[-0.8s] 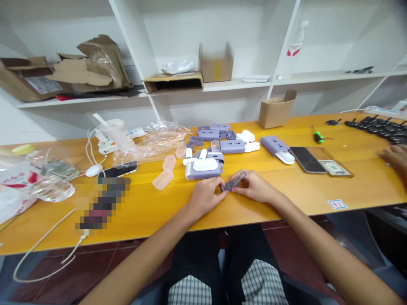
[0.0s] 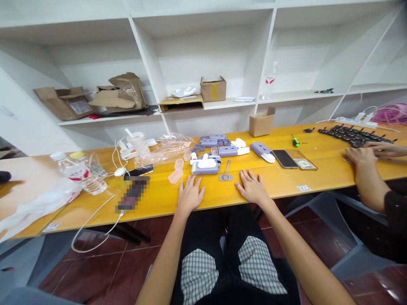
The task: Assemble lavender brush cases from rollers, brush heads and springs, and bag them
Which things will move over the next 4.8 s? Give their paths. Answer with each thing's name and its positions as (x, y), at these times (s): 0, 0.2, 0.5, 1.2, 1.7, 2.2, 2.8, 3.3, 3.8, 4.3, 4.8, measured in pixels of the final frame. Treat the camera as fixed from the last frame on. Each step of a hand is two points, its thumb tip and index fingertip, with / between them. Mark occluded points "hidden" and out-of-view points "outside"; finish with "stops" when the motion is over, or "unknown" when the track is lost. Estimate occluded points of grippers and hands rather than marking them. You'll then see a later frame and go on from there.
metal spring with lavender plate: (227, 171) (227, 171) (227, 171) (227, 171) (227, 171) (227, 171) (227, 171) (231, 171) (221, 179) stops
lavender end cap: (216, 159) (216, 159) (216, 159) (216, 159) (216, 159) (216, 159) (243, 160) (236, 157) (224, 158) stops
left hand: (203, 188)/(201, 178) (203, 187)/(195, 177) (204, 187)/(195, 177) (204, 186)/(196, 177) (204, 186)/(196, 178) (203, 188)/(197, 179) (210, 187)/(212, 182) (234, 167)/(234, 163) (226, 167)/(230, 176) (226, 163)/(229, 172) (226, 164)/(228, 172)
right hand: (237, 183)/(240, 172) (236, 183)/(239, 173) (237, 183)/(240, 173) (237, 183)/(240, 173) (238, 182)/(239, 173) (222, 163)/(218, 156) (244, 166)/(246, 158) (240, 161)/(241, 154) (230, 162)/(226, 156) (230, 160)/(227, 154) (231, 167)/(226, 158)

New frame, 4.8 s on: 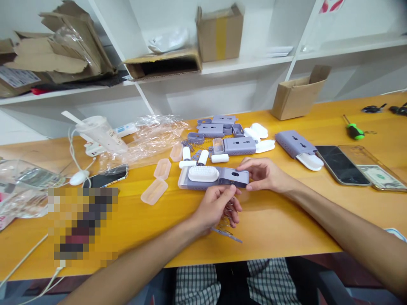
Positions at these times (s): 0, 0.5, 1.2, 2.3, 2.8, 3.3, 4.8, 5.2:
metal spring with lavender plate: (228, 217) (232, 229) (238, 176) (237, 165) (237, 168) hidden hidden hidden
lavender end cap: (234, 178) (253, 194) (263, 162) (261, 159) (251, 167) (247, 172) (248, 173) (250, 180)
lavender case with white brush head: (200, 177) (200, 177) (204, 178) (203, 173) (209, 173) (217, 177) (217, 177) (221, 181)
left hand: (237, 185)/(241, 195) (247, 206)/(249, 209) (205, 190)/(208, 161) (199, 188)/(199, 161) (203, 188)/(205, 162) (211, 191)/(216, 167) (210, 192)/(217, 167) (213, 194)/(221, 170)
right hand: (247, 191)/(239, 173) (262, 200)/(239, 184) (268, 164)/(256, 150) (264, 160)/(261, 147) (254, 168)/(250, 157) (251, 172)/(245, 160) (252, 170)/(244, 158) (244, 161)/(242, 161)

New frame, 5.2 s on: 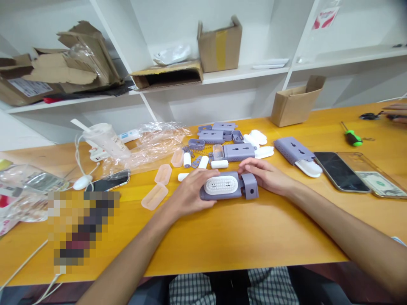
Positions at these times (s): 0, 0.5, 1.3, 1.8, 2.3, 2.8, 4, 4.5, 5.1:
lavender end cap: (249, 186) (251, 188) (251, 182) (252, 181) (253, 179) (249, 179) (247, 183) (244, 171) (249, 192)
lavender case with white brush head: (221, 186) (218, 182) (222, 186) (221, 185) (223, 185) (222, 185) (220, 186) (218, 177) (223, 194)
left hand: (213, 199)/(221, 176) (212, 196)/(217, 170) (215, 201)/(220, 174) (215, 200)/(220, 174) (214, 199)/(222, 173) (215, 198)/(221, 176) (216, 204)/(217, 173) (218, 196)/(212, 167) (213, 211)/(211, 181)
right hand: (243, 166)/(242, 167) (253, 188)/(241, 168) (249, 179)/(241, 167) (246, 179)/(239, 169) (241, 179)/(237, 171) (240, 178)/(234, 169) (242, 207)/(231, 170) (237, 190)/(236, 154) (244, 206)/(240, 175)

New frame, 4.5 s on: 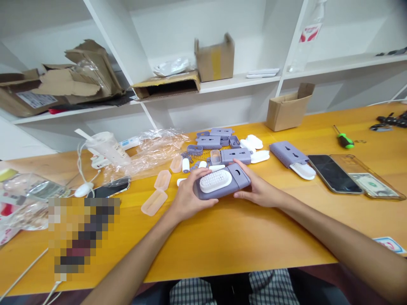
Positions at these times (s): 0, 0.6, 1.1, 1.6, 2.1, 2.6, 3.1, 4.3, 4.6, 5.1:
lavender end cap: (240, 175) (246, 196) (248, 195) (251, 196) (251, 196) (251, 196) (251, 196) (255, 195) (262, 194) (240, 198)
lavender case with white brush head: (215, 182) (221, 198) (223, 196) (226, 197) (226, 197) (226, 197) (226, 197) (231, 196) (239, 197) (217, 196)
left hand: (216, 201)/(209, 172) (211, 216)/(209, 186) (200, 215)/(200, 209) (203, 221)/(201, 201) (203, 221)/(203, 201) (203, 220)/(196, 193) (204, 220)/(200, 194) (204, 221)/(205, 202) (205, 222)/(208, 202) (202, 218)/(196, 195)
right hand: (234, 195)/(232, 159) (242, 210)/(237, 179) (254, 209)/(249, 188) (253, 210)/(255, 190) (253, 210)/(253, 189) (255, 208)/(261, 184) (255, 208)/(260, 187) (254, 208)/(255, 190) (256, 208)/(265, 182) (257, 209)/(260, 189)

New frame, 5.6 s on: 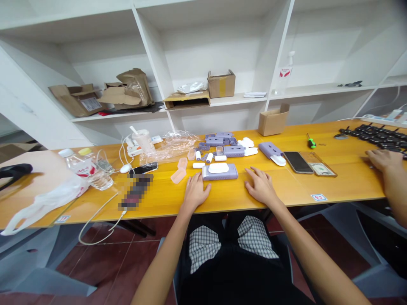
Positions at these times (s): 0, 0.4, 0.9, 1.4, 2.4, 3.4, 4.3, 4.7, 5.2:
lavender end cap: (233, 171) (236, 171) (240, 170) (240, 170) (240, 170) (268, 181) (239, 200) (240, 195) (237, 196)
lavender case with white brush head: (218, 171) (221, 170) (225, 170) (225, 170) (225, 170) (249, 176) (219, 199) (220, 196) (218, 195)
clear plastic bag: hidden hidden hidden hidden (209, 199) (204, 193) (171, 210) (170, 201) (175, 201)
right hand: (247, 181)/(245, 170) (246, 181)/(244, 173) (245, 181)/(245, 174) (245, 180)/(245, 176) (227, 197)/(229, 183) (256, 185)/(258, 171) (232, 209)/(228, 191) stops

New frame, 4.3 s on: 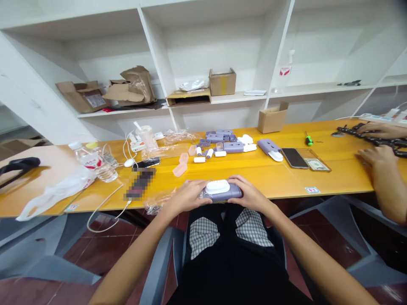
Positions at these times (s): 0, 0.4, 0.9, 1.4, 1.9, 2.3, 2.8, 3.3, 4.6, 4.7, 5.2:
lavender end cap: (237, 191) (238, 186) (235, 187) (228, 187) (217, 185) (207, 184) (212, 183) (213, 181) (223, 189) (224, 188) (228, 169)
lavender case with white brush head: (218, 190) (219, 187) (217, 186) (214, 187) (190, 181) (190, 184) (193, 186) (203, 194) (224, 210) (225, 208) (227, 184)
clear plastic bag: (173, 199) (172, 190) (177, 191) (182, 188) (192, 182) (203, 183) (207, 183) (206, 187) (223, 196) (224, 195) (226, 179)
left hand: (211, 200)/(213, 184) (207, 182)/(209, 184) (208, 195)/(209, 175) (212, 199)/(215, 175) (221, 182)/(225, 165) (212, 192)/(213, 170) (215, 191)/(213, 170) (218, 175)/(213, 167) (217, 171)/(213, 170) (216, 168)/(212, 168) (210, 157)/(205, 159)
right hand: (230, 199)/(226, 183) (231, 196)/(227, 180) (229, 197)/(225, 181) (222, 198)/(219, 181) (221, 189)/(217, 175) (220, 188)/(220, 175) (228, 184)/(224, 169) (227, 179)/(235, 165) (230, 172)/(229, 172) (231, 169)/(230, 169) (235, 161)/(238, 160)

